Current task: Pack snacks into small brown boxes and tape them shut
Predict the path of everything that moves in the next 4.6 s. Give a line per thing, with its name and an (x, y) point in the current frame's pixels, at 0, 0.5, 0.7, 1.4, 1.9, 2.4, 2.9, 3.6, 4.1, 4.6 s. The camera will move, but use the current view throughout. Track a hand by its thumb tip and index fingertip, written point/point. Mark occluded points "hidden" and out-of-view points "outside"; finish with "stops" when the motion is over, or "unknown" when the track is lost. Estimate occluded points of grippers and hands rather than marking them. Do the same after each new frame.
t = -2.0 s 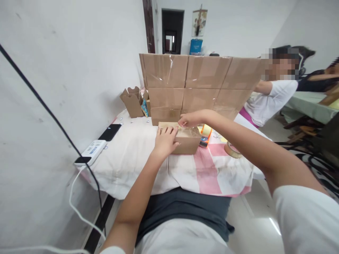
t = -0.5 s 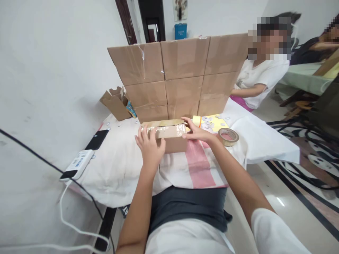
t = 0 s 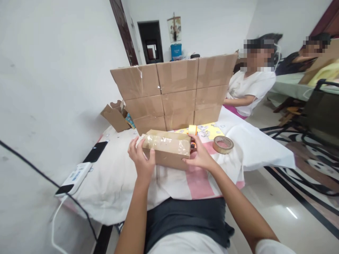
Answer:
small brown cardboard box: (167, 149) (230, 123) (256, 115) (225, 104) (214, 108) stops
small brown cardboard box: (116, 117) (116, 117) (116, 117) (116, 117) (115, 111) (112, 112) (103, 114) (154, 140) (154, 138) (155, 136)
light blue snack bag: (130, 121) (130, 121) (130, 121) (130, 121) (130, 121) (126, 115) (120, 121) (147, 117) (149, 138) (151, 136)
left hand: (151, 148)/(146, 139) (169, 141)/(166, 133) (165, 137)/(162, 131) (128, 131)/(122, 127) (125, 116)/(106, 116) (120, 119)/(103, 118) (109, 117)/(92, 115) (130, 153)/(121, 137) (139, 152)/(128, 136) (139, 150)/(140, 138)
right hand: (184, 160)/(188, 135) (244, 138)/(270, 116) (259, 124)/(293, 109) (223, 107)/(232, 96) (128, 127)/(123, 124) (123, 123)/(126, 116) (122, 127)/(123, 122) (155, 111)/(151, 109) (161, 132)/(156, 134) (173, 117)/(169, 118)

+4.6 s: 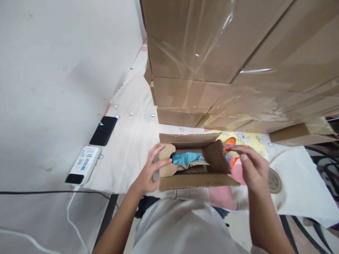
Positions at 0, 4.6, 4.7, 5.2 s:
orange and blue tape dispenser: (231, 152) (241, 162) (241, 163) (239, 161)
left hand: (168, 179)/(172, 160) (178, 163)/(183, 154) stops
right hand: (241, 154)/(230, 148) (232, 162)/(235, 154) stops

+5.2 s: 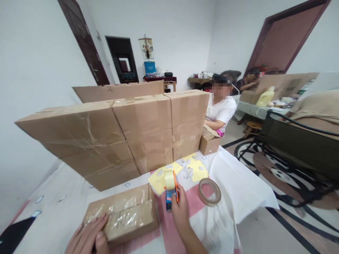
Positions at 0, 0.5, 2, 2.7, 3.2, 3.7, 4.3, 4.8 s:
small brown cardboard box: (122, 215) (120, 222) (117, 243) outside stops
orange and blue tape dispenser: (171, 188) (165, 193) (169, 203) outside outside outside outside outside
left hand: (101, 232)/(106, 219) (97, 234)/(105, 223) (109, 239)/(112, 229) outside/(185, 216) outside/(168, 248) outside outside outside
right hand: (174, 194)/(176, 184) (169, 195)/(170, 187) (171, 197)/(174, 201) outside/(180, 229) (197, 253)/(180, 225) outside outside/(180, 250) outside/(181, 245)

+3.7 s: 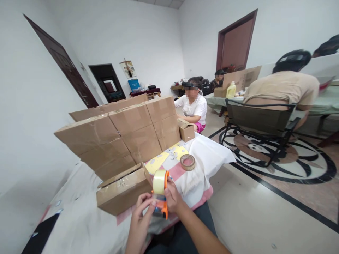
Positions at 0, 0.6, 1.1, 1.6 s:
left hand: (156, 202)/(158, 203) (163, 207)/(161, 199) (162, 207)/(155, 195) (163, 212)/(158, 199)
right hand: (165, 190)/(155, 189) (170, 189)/(163, 185) (171, 187)/(164, 183) (171, 189)/(166, 182)

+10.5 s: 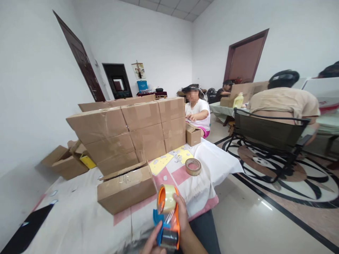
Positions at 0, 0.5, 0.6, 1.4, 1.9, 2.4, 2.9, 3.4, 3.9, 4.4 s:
small brown cardboard box: (127, 188) (127, 188) (127, 188) (127, 188) (127, 188) (127, 188) (129, 185) (130, 185) (130, 185) (134, 181)
orange and blue tape dispenser: (167, 217) (179, 181) (177, 178) (166, 160) stops
strip of clear tape: hidden hidden hidden (133, 213) (137, 210) (127, 191) (127, 176) (127, 175) hidden hidden
right hand: (174, 192)/(169, 197) (186, 170)/(182, 172) unknown

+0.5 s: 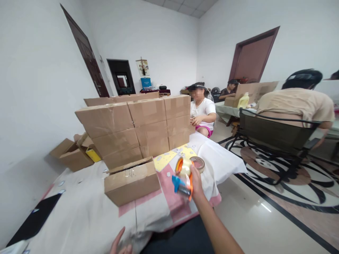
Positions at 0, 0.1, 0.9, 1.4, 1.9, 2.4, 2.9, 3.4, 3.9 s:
small brown cardboard box: (132, 182) (132, 182) (132, 182) (132, 182) (132, 182) (134, 179) (135, 180) (135, 180) (139, 176)
orange and blue tape dispenser: (183, 178) (181, 175) (170, 157) stops
strip of clear tape: hidden hidden (138, 206) (143, 203) (134, 185) (132, 170) (132, 169) hidden hidden

